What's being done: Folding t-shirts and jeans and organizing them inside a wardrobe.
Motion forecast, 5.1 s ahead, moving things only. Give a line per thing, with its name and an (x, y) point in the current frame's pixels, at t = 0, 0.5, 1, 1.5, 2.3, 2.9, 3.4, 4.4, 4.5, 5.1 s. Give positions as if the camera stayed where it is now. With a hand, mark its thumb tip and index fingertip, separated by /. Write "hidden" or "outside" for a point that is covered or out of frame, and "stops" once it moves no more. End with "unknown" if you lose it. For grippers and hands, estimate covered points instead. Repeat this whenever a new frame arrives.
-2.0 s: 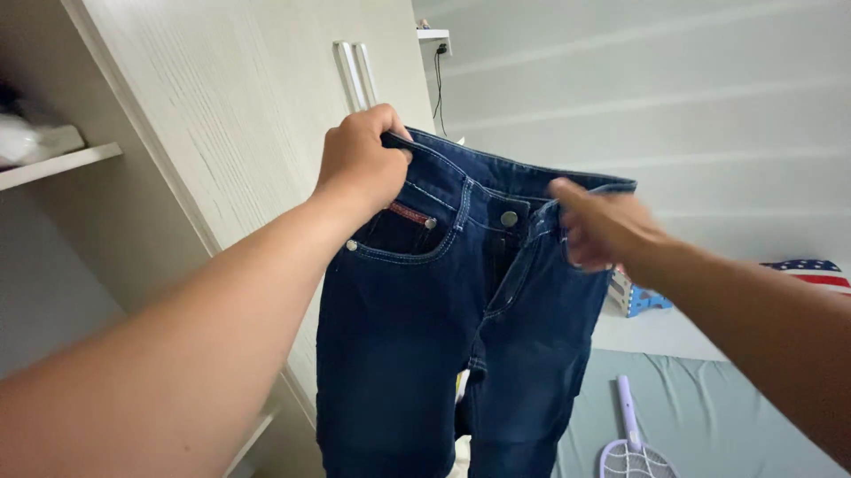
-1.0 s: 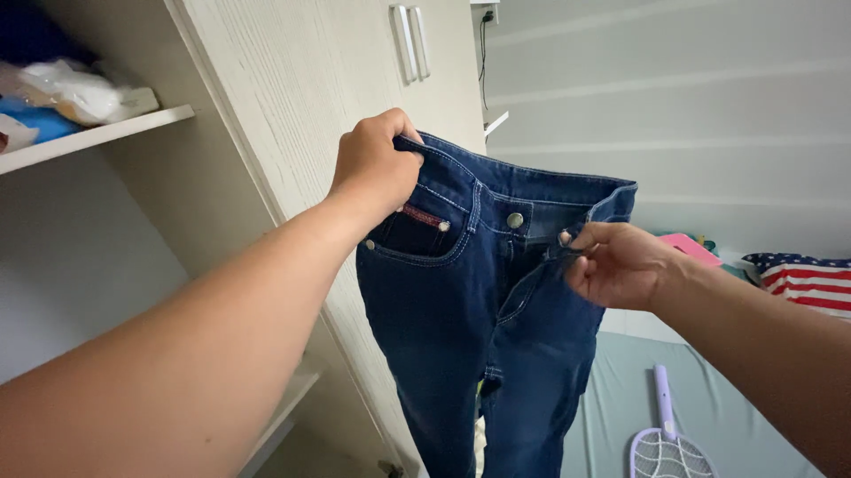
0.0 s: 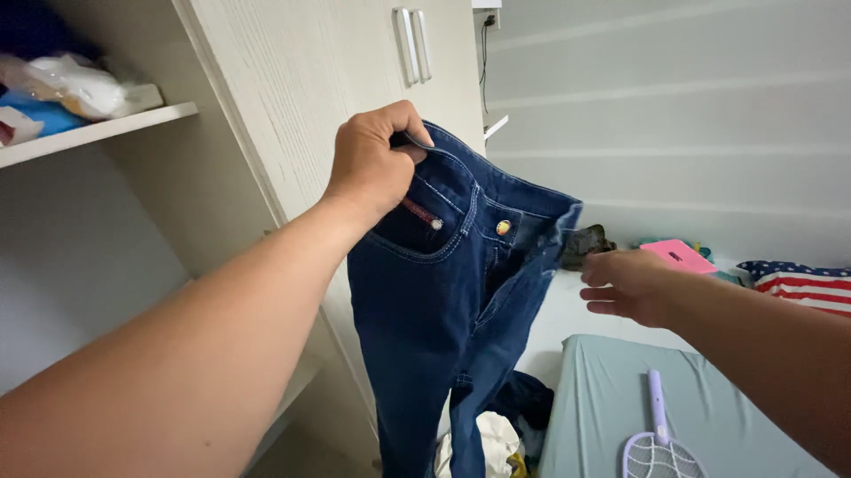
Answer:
dark blue jeans: (445, 305) (452, 313) (486, 302) (485, 308) (494, 330) (510, 320) (494, 309) (525, 302) (501, 307) (461, 335)
left hand: (415, 152)/(425, 148) (358, 149)/(358, 144) (343, 180)/(347, 168) (357, 189)/(362, 181) (368, 199)/(368, 190) (389, 184)/(389, 177) (372, 173)/(372, 166) (451, 171)/(430, 146) (452, 177)/(428, 150) (448, 162)/(449, 173)
right hand: (586, 268)/(584, 267) (582, 227)/(599, 216) (597, 158)/(609, 153) (613, 180)/(624, 177) (624, 205)/(635, 201) (650, 197)/(661, 192) (626, 187)/(635, 182) (504, 168)/(507, 162) (475, 181)/(469, 175) (446, 205)/(436, 188)

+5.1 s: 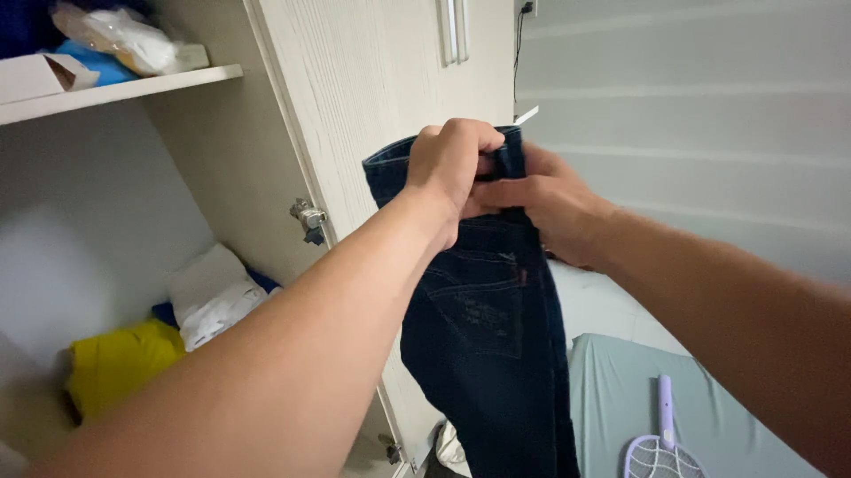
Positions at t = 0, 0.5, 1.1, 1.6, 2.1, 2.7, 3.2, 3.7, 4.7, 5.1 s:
dark blue jeans: (489, 312) (483, 293) (457, 294) (447, 309) (449, 306) (449, 299) (456, 294) (453, 292) (464, 292) (473, 294)
left hand: (494, 136)/(492, 148) (441, 200)/(433, 196) (420, 183)/(386, 202) (395, 192)/(353, 209) (396, 191)/(354, 211) (397, 182)/(352, 201) (398, 167)/(357, 191) (404, 171)/(364, 188) (419, 162)/(375, 191) (419, 152)/(382, 186)
right hand: (486, 181)/(477, 162) (542, 98)/(512, 118) (525, 262)/(501, 256) (545, 292)/(496, 268) (537, 305)/(495, 276) (513, 282)/(497, 277) (501, 271)/(512, 249) (497, 273)/(519, 262) (530, 290)/(565, 266) (506, 323)/(508, 247)

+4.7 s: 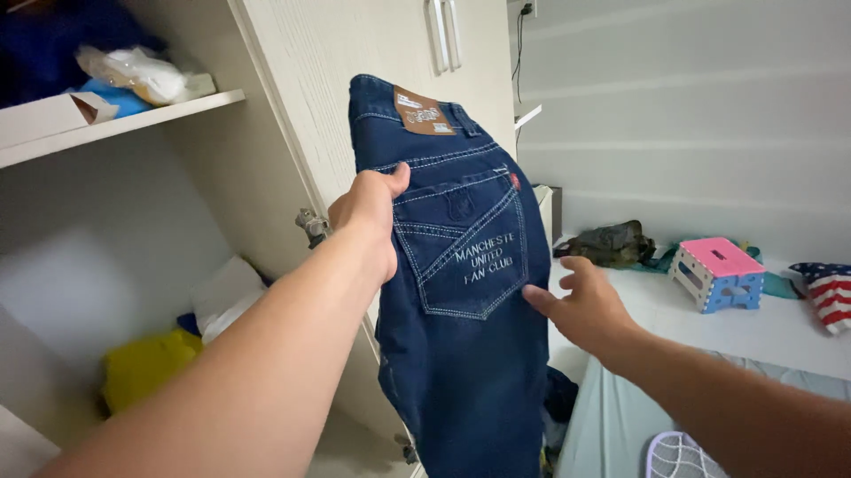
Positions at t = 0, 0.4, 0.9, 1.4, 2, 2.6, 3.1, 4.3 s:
dark blue jeans: (463, 292) (471, 293) (467, 287) (467, 288) (467, 290) (481, 305) (510, 300) (585, 287)
left hand: (411, 170)/(375, 200) (411, 160)/(380, 195) (409, 153)/(384, 187) (409, 157)/(382, 190) (412, 157)/(383, 195) (443, 176)/(409, 213) (483, 175)/(444, 214) (521, 153)/(549, 165)
right hand: (530, 288)/(566, 263) (506, 321)/(504, 247) (503, 308)/(503, 225) (511, 318)/(495, 228) (515, 302)/(493, 219) (516, 278)/(479, 192) (556, 277)/(512, 201) (589, 196)/(556, 192)

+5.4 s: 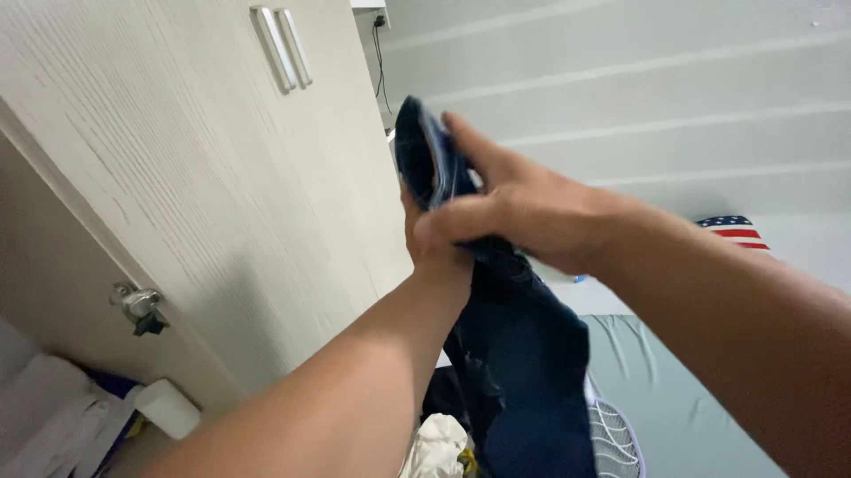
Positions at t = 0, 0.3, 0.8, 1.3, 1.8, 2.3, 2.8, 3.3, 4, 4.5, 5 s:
dark blue jeans: (503, 312) (516, 288) (608, 317) (762, 346) (741, 307) (680, 289) (583, 283) (481, 292) (352, 339) (219, 425) outside
left hand: (459, 179)/(436, 164) (467, 199)/(415, 201) (521, 224)/(479, 199) (650, 289)/(625, 232) (604, 214)/(606, 201) (541, 170)/(539, 159) (466, 164)/(466, 154) (349, 191)/(344, 187) (159, 275)/(140, 277) outside outside
right hand: (429, 231)/(429, 142) (544, 191)/(523, 162) (691, 139)/(676, 131) outside outside outside (789, 168)/(803, 168) (628, 156)/(643, 152) (454, 169)/(469, 167) (332, 199)/(342, 190) (250, 225)/(260, 208)

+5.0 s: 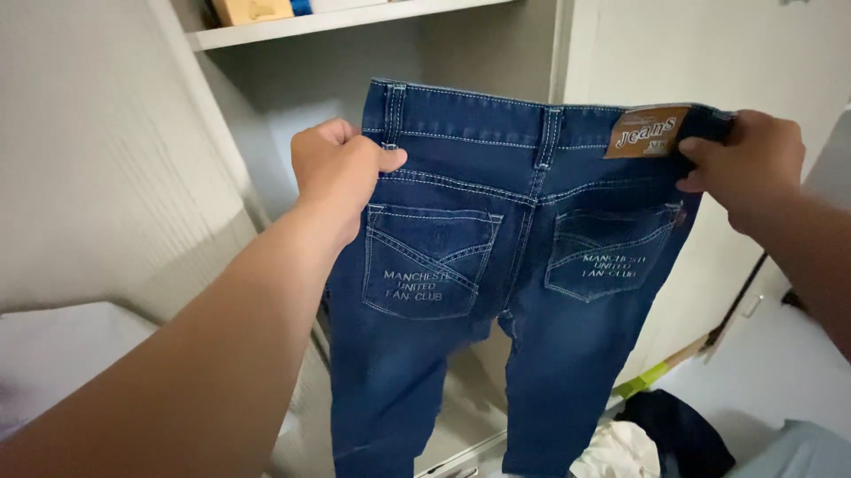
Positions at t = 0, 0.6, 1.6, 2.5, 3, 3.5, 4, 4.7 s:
dark blue jeans: (505, 285) (481, 277) (446, 294) (385, 331) (416, 322) (471, 299) (466, 303) (486, 299)
left hand: (398, 155)/(374, 160) (347, 155)/(335, 155) (262, 163)/(274, 165) (318, 148)/(320, 158) (363, 134)/(392, 168) (302, 296)/(290, 288) (309, 171)/(320, 164) (369, 158)/(363, 156)
right hand: (689, 145)/(705, 133) (648, 136)/(666, 128) (608, 137)/(613, 131) (423, 256)/(409, 217) (398, 176)/(394, 150) (507, 128)/(521, 115) (581, 145)/(608, 158) (569, 132)/(586, 143)

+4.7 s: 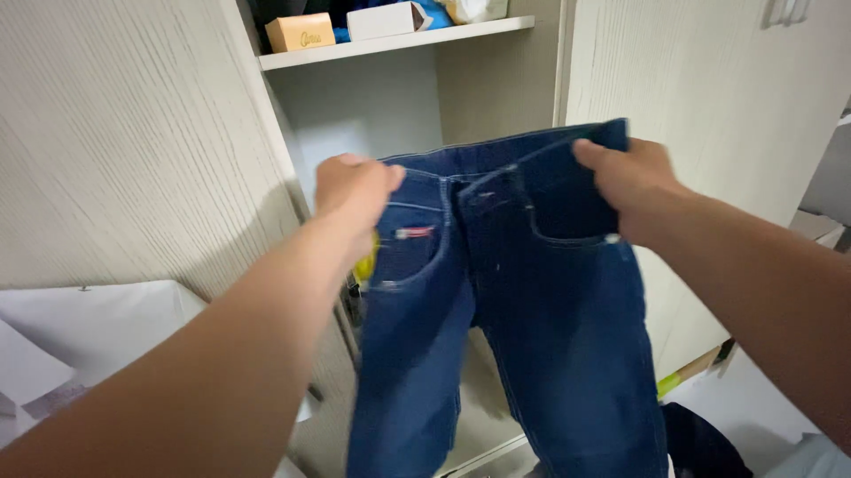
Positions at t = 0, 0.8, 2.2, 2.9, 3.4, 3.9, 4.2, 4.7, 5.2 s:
dark blue jeans: (503, 305) (492, 327) (513, 362) (561, 364) (608, 373) (656, 362) (672, 366) (684, 404) (656, 408)
left hand: (394, 174)/(388, 172) (485, 175)/(494, 164) (433, 245)/(463, 276) (486, 282)/(450, 231) (531, 252)/(507, 218) (592, 271)/(548, 205) (609, 293)/(577, 229) (619, 290)/(613, 248) (614, 327)/(599, 308)
right hand: (580, 150)/(596, 159) (501, 154)/(482, 182) (599, 293)/(568, 300) (642, 291)/(604, 293) (677, 294)/(662, 283) (759, 263)/(757, 279) (761, 278)/(733, 265) (824, 295)/(780, 273) (749, 382)/(739, 345)

